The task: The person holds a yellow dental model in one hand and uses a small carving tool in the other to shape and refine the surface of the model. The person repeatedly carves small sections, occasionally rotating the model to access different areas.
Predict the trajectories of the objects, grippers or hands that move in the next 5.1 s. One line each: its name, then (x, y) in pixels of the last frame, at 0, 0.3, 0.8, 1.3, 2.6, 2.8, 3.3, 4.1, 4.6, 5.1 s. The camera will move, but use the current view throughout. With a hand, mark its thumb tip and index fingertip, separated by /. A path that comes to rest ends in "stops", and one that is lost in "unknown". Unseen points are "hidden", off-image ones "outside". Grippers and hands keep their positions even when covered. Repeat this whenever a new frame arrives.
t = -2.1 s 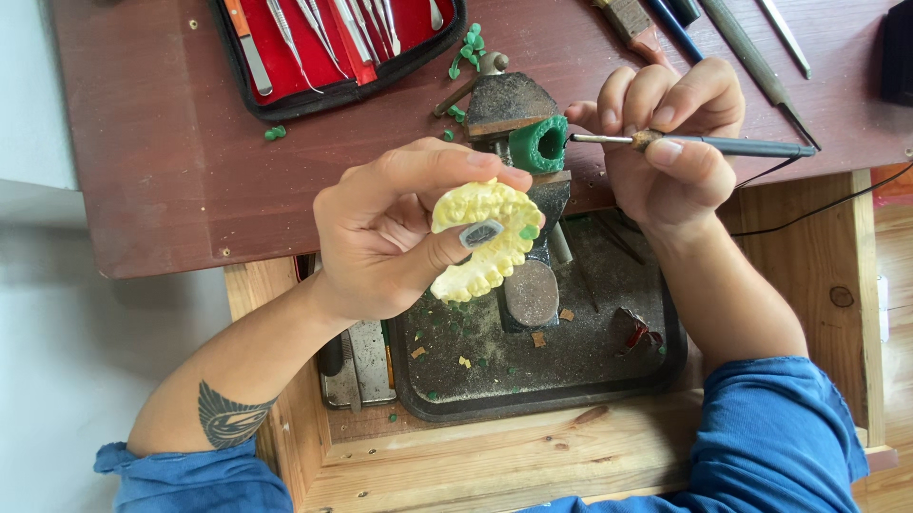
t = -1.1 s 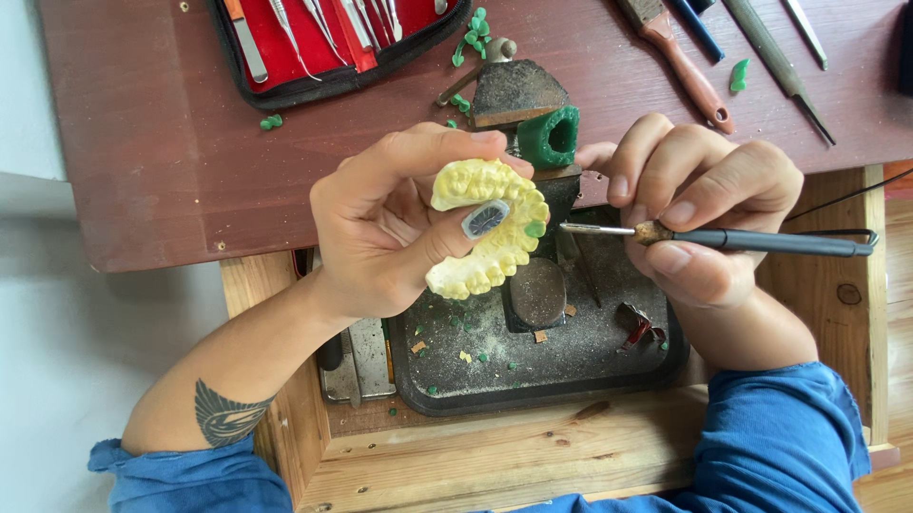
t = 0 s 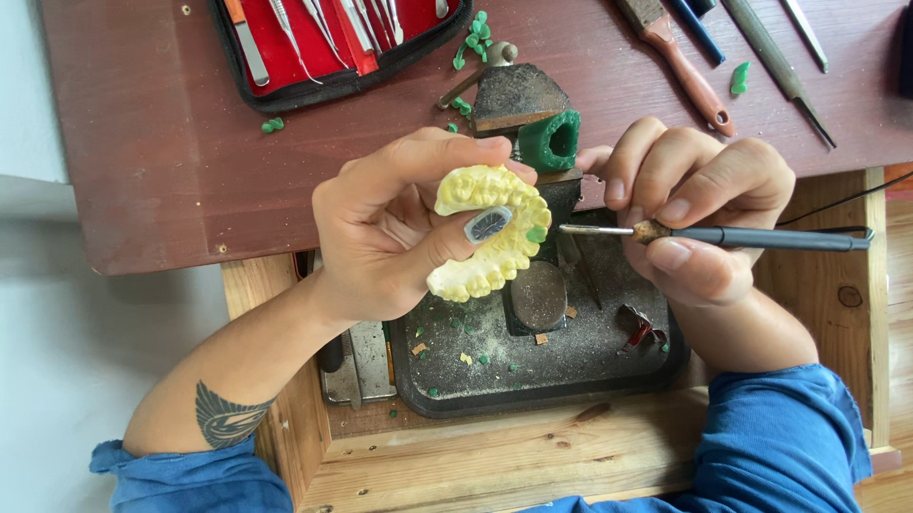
yellow dental model: (511, 235) (512, 235) (511, 235) (512, 237) (524, 250) stops
left hand: (489, 222)/(491, 151) (489, 222)/(495, 151) (489, 222)/(495, 151) (486, 227)/(491, 151) (492, 256)/(485, 181) (495, 252)/(484, 179) (495, 244)/(488, 174) stops

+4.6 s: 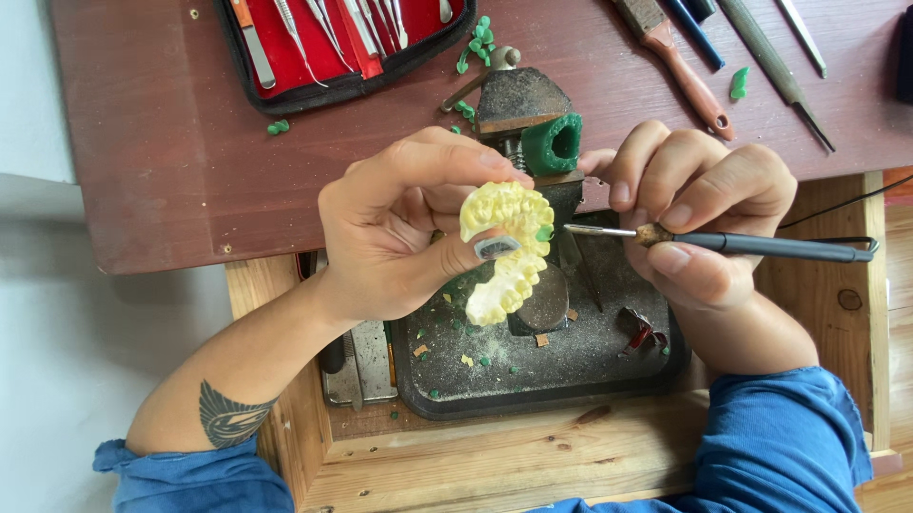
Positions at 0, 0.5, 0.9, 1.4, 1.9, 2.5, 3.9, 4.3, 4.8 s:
yellow dental model: (524, 245) (524, 247) (525, 247) (527, 250) (526, 249) (522, 247) (518, 245) (516, 240) (510, 229)
wax carving pen with gray handle: (716, 241) (719, 241) (719, 241) (720, 242) (720, 239) (717, 238) (714, 237) (722, 181) (707, 147)
left hand: (495, 240)/(496, 170) (495, 242)/(493, 172) (495, 242)/(493, 171) (498, 246)/(492, 176) (495, 249)/(484, 180) (494, 244)/(488, 174) (490, 239)/(488, 176) (480, 236)/(486, 167) (475, 227)/(467, 157)
right hand: (663, 250)/(685, 221) (663, 250)/(689, 221) (663, 250)/(689, 221) (661, 251)/(691, 220) (669, 250)/(692, 216) (667, 251)/(691, 216) (663, 249)/(690, 214) (692, 189)/(711, 157) (674, 156)/(689, 124)

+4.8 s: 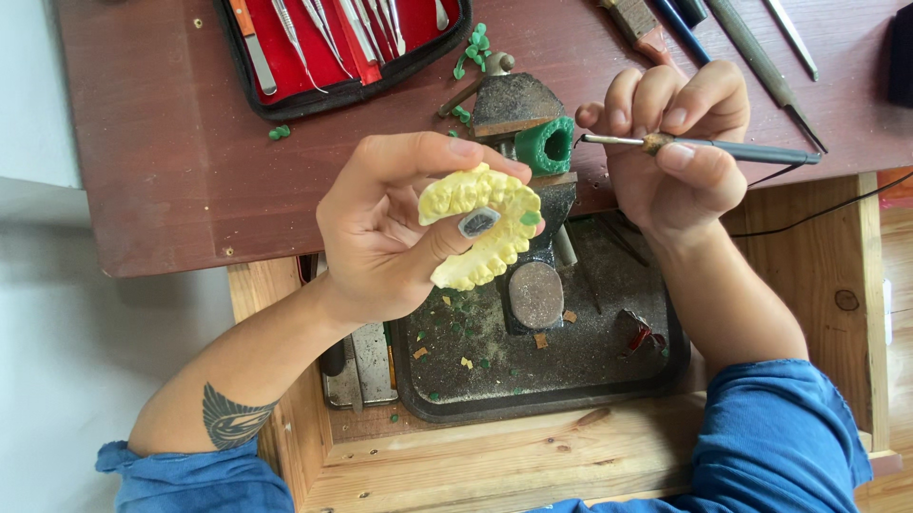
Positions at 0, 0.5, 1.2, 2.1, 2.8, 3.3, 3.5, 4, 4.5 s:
wax carving pen with gray handle: (698, 148) (696, 147) (695, 147) (697, 147) (697, 147) (697, 146) (697, 147) (708, 157) (701, 238)
left hand: (469, 227)/(461, 159) (477, 244)/(482, 177) (503, 254)/(480, 207) (500, 260)/(481, 222) (511, 263)/(476, 220) (511, 265)/(475, 218) (511, 265)/(476, 218) (507, 258)/(476, 223) (484, 250)/(480, 221)
right hand: (666, 157)/(680, 126) (663, 156)/(675, 126) (659, 156)/(674, 125) (662, 152)/(674, 125) (662, 152)/(674, 125) (659, 153)/(674, 125) (662, 152)/(678, 125) (678, 160)/(692, 134) (654, 252)/(682, 217)

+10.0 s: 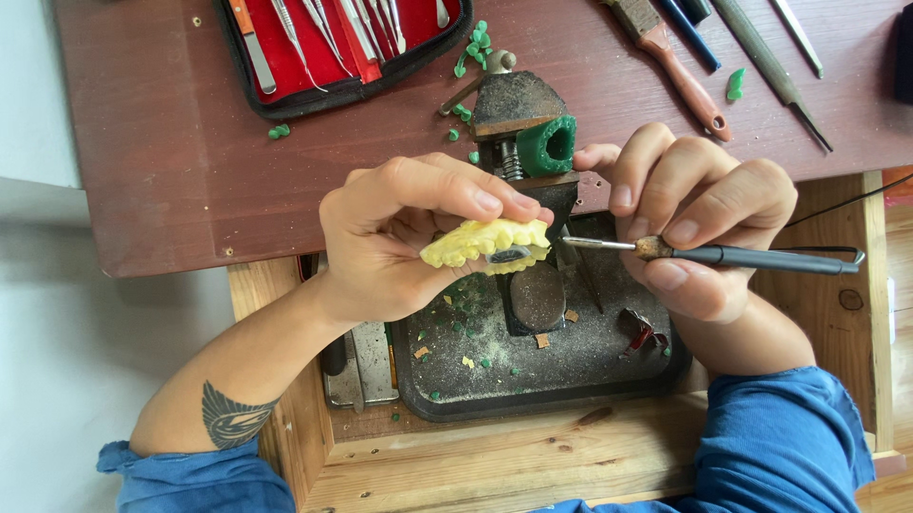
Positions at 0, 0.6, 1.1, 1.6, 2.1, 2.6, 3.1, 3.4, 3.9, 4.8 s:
left hand: (495, 260)/(483, 209) (496, 243)/(495, 172) (493, 244)/(496, 170) (493, 244)/(496, 170) (493, 244)/(496, 170) (493, 244)/(496, 170) (498, 243)/(499, 169) stops
right hand: (654, 268)/(688, 237) (654, 261)/(686, 230) (656, 259)/(686, 228) (658, 257)/(685, 226) (659, 257)/(683, 226) (659, 258)/(686, 227) (654, 257)/(685, 225) (661, 254)/(685, 223) stops

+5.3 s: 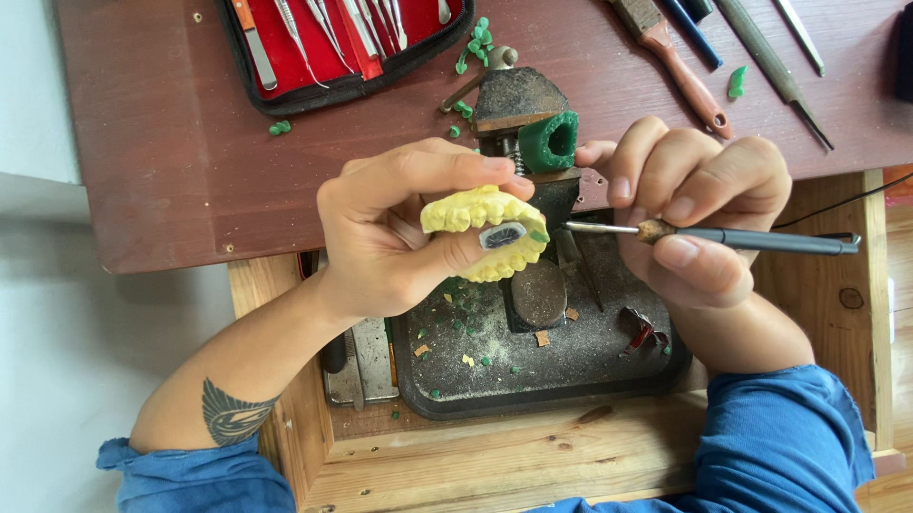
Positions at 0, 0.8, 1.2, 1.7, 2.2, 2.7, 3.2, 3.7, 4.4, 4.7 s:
yellow dental model: (489, 221) (509, 232) (517, 224) (526, 229) (522, 229) (514, 213) (514, 210) (512, 209) (503, 219) (502, 190)
wax carving pen with gray handle: (709, 237) (721, 225) (711, 144) stops
left hand: (497, 240)/(502, 170) (506, 229)/(495, 190) (500, 237)/(491, 167) (515, 255)/(490, 191) (503, 243)/(488, 195) (491, 225)/(476, 180) (487, 216)/(472, 157) (477, 215)/(480, 147) (466, 200)/(473, 151) (476, 302)/(448, 112)
right hand: (668, 248)/(692, 212) (685, 235)/(708, 204) (683, 150)/(692, 119) (669, 145)/(681, 118) stops

